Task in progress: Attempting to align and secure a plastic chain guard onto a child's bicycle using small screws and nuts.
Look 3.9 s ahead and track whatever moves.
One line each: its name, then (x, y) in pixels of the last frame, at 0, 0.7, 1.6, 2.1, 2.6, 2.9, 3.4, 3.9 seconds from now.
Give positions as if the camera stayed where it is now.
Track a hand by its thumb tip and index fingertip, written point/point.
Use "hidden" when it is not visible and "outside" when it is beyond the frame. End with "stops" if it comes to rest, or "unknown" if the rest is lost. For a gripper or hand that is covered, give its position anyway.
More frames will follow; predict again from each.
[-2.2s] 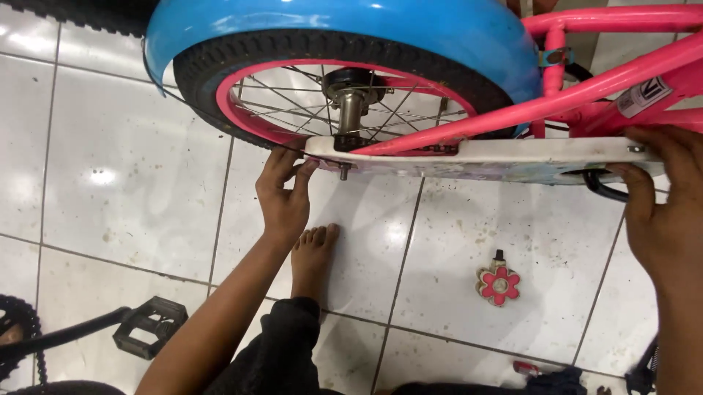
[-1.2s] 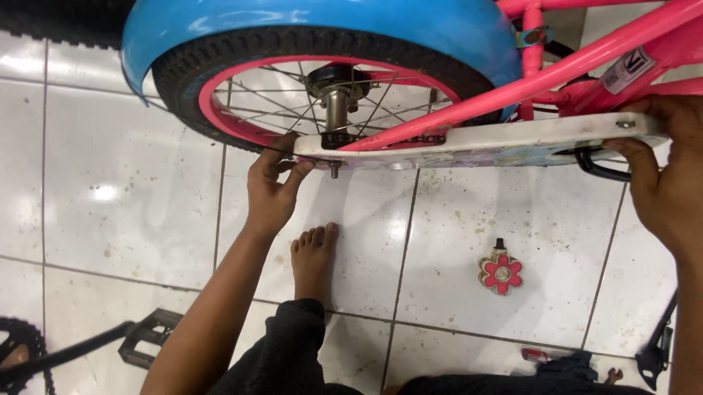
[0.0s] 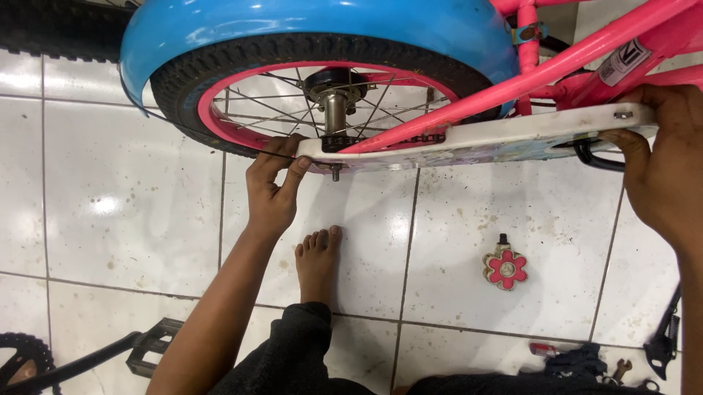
white plastic chain guard with cartoon print: (481, 143) (472, 144) (466, 146) (455, 146) (444, 149) (442, 157) (458, 174) (497, 197)
left hand: (309, 160)/(306, 163) (311, 172)/(289, 158) (241, 142)/(211, 129) (235, 147)/(213, 139) (231, 156)/(211, 150) (230, 178)/(180, 157) (331, 284)/(328, 258) (532, 317)/(496, 271)
right hand: (618, 128)/(642, 96) (618, 131)/(637, 93) (620, 126)/(636, 96) (606, 124)/(615, 91) (587, 125)/(592, 93) (578, 130)/(590, 99) (592, 142)/(603, 101) (583, 176)/(580, 141)

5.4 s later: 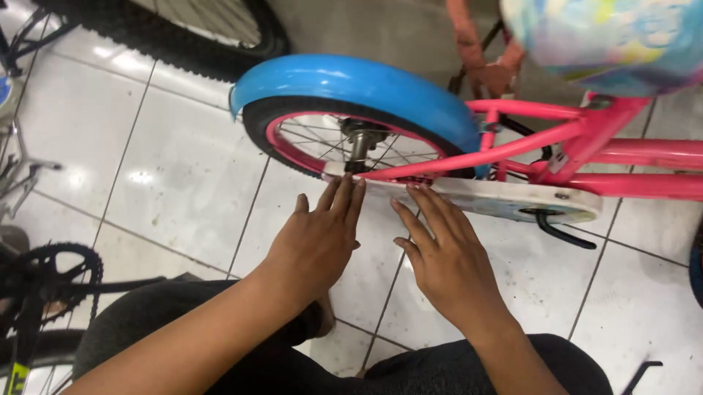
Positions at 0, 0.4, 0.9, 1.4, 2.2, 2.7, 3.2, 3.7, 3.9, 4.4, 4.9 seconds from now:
white plastic chain guard with cartoon print: (467, 197) (452, 185) (387, 179) (400, 176) (391, 170) (393, 177) (466, 163) stops
left hand: (353, 238)/(358, 185) (370, 236)/(387, 185) (427, 202)/(444, 163) (471, 181)/(479, 163) (477, 174)/(489, 156) (481, 194)/(490, 164) (526, 383)/(557, 358) outside outside outside outside
right hand: (398, 236)/(392, 199) (414, 229)/(418, 186) (478, 229)/(505, 184) (521, 215)/(541, 166) (518, 215)/(538, 163) (524, 241)/(545, 182) outside/(600, 392) outside outside outside outside

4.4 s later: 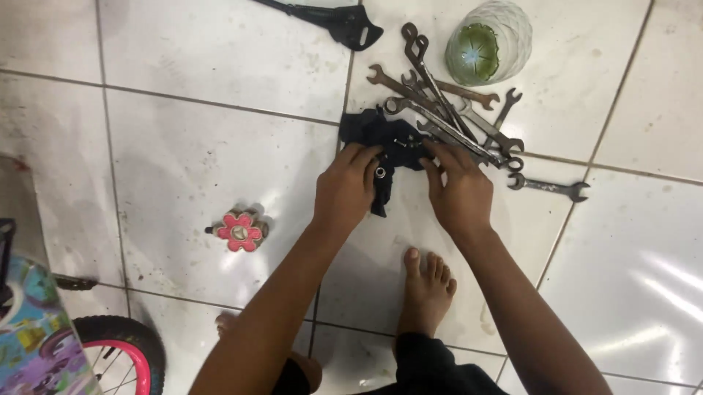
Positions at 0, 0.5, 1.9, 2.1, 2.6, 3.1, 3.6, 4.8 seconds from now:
small metal screw with nut: hidden hidden (353, 179) (355, 177) (347, 188) (304, 204) (245, 235) (192, 283)
left hand: (373, 163)/(379, 151) (385, 148)/(383, 145) (345, 177)/(351, 175) (346, 174)/(352, 170) (340, 186)/(347, 181) (294, 199)/(305, 200) (231, 240)/(237, 233) (178, 288)/(184, 284)
right hand: (427, 161)/(428, 142) (425, 155)/(426, 139) (367, 192)/(367, 185) (367, 191)/(370, 185) (357, 191)/(352, 192) (315, 203)/(311, 206) (258, 232)/(256, 229) (195, 277)/(195, 278)

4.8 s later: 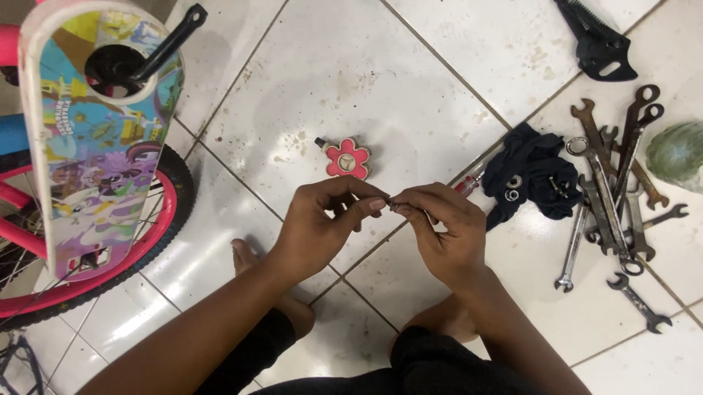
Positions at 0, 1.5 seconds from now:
small metal screw with nut: (390, 203) (533, 243)
left hand: (378, 199)/(381, 199) (540, 243)/(531, 237)
right hand: (398, 199)/(394, 199) (539, 249)/(520, 240)

